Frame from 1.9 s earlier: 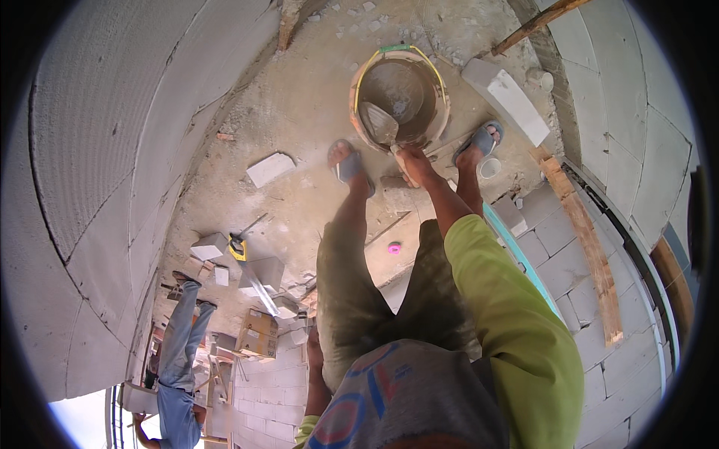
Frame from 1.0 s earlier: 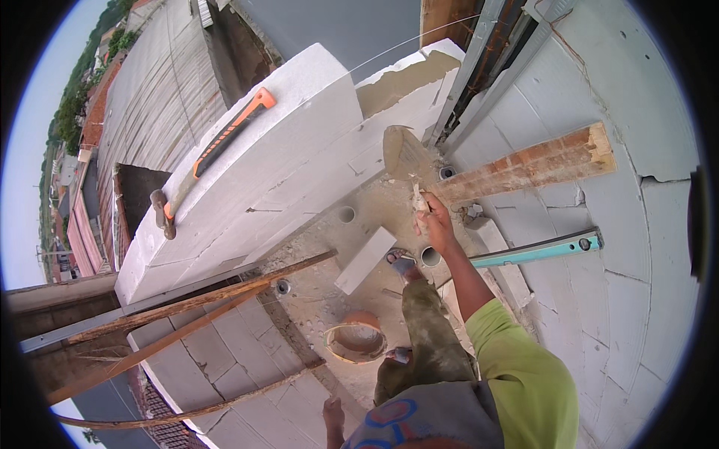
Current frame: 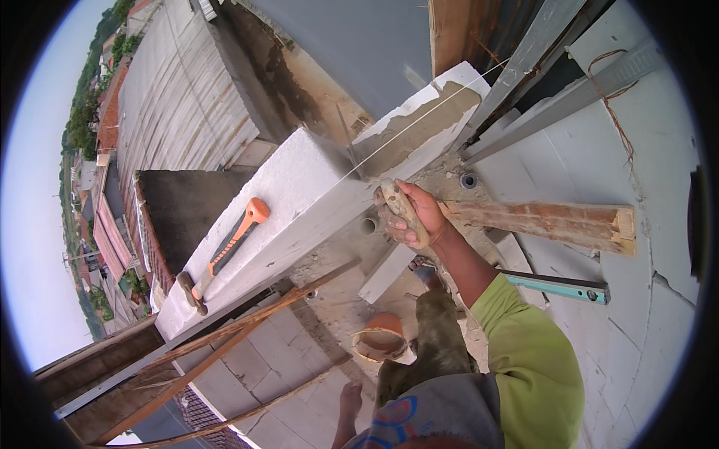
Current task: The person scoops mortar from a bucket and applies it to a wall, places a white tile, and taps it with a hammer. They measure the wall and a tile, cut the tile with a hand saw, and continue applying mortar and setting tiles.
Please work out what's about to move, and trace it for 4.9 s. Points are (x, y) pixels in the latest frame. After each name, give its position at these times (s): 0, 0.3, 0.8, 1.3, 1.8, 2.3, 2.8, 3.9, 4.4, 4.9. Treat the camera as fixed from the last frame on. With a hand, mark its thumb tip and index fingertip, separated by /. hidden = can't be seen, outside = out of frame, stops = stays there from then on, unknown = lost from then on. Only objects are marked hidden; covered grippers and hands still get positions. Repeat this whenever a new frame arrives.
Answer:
mortar trowel with wooden handle: (379, 189) (396, 232) (338, 182) (367, 203) (391, 191) (398, 231) (397, 253) hidden (389, 346) (389, 346)
left hand: (359, 384)/(357, 382) (364, 387)/(362, 385) (350, 384)/(347, 381) (352, 380)/(350, 377) (358, 385)/(354, 382) (363, 383)/(359, 381) (383, 396)/(381, 392) (437, 413)/(438, 408) (437, 407)/(441, 396) (422, 401)/(431, 391)
right hand: (406, 178)/(379, 199) (435, 237)/(420, 263) (342, 226)/(354, 201) (382, 252)/(390, 224) (403, 248)/(404, 219) (400, 266)/(406, 237) (390, 299)/(395, 276) (437, 357)/(440, 346) (429, 385)/(439, 365) (400, 363)/(400, 346)

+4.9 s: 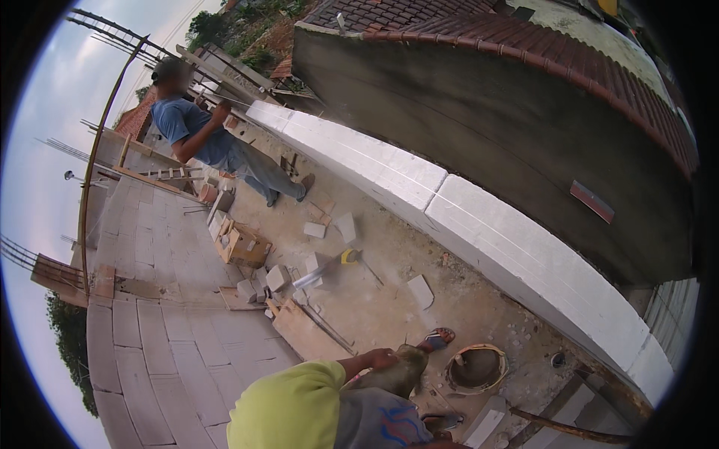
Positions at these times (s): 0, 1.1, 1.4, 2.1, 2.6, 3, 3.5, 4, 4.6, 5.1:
white concrete block (tile): (485, 424) (485, 424) (485, 424) (479, 422) (479, 420) (485, 414) outside outside outside outside
left hand: (399, 360)/(395, 359) (396, 386)/(401, 365) (397, 385)/(400, 365) (391, 388)/(396, 369) (395, 396)/(396, 379) (398, 400)/(396, 385) outside outside outside outside
right hand: (443, 414)/(450, 415) (494, 403)/(488, 419) (490, 402)/(502, 408) (501, 414)/(500, 416) (467, 439)/(478, 443) (471, 432)/(492, 425) outside outside outside outside

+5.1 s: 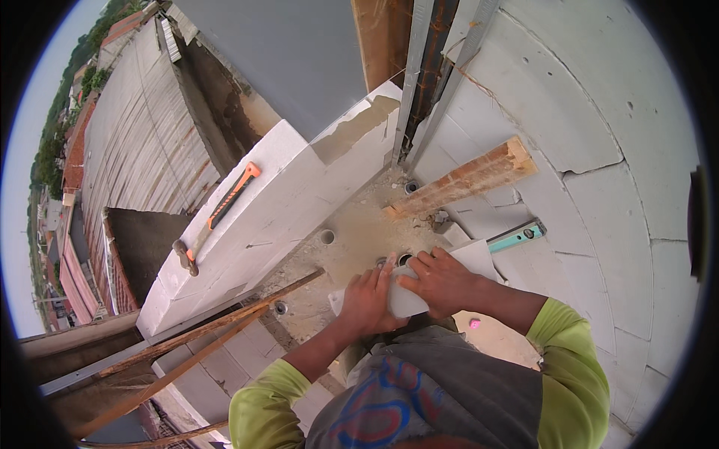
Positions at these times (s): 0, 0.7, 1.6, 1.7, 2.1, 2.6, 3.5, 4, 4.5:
white concrete block (tile): (416, 285) (307, 83) (336, 70) (338, 69) (343, 68) (346, 59) (356, 91) (359, 99) (361, 102)
left hand: (402, 318)/(391, 262) (275, 123)/(236, 80) (340, 64)/(302, 38) (345, 63)/(305, 38) (356, 61)/(321, 34) (359, 63)/(317, 35) (363, 99)/(333, 71) (361, 111)/(333, 81) (372, 113)/(335, 78)
right hand: (431, 301)/(404, 280) (345, 160)/(367, 111) (346, 71)/(379, 82) (351, 68)/(382, 80) (364, 69)/(390, 82) (363, 67)/(395, 74) (452, 196)/(465, 190) (462, 212)/(473, 209) (459, 236)/(467, 232)

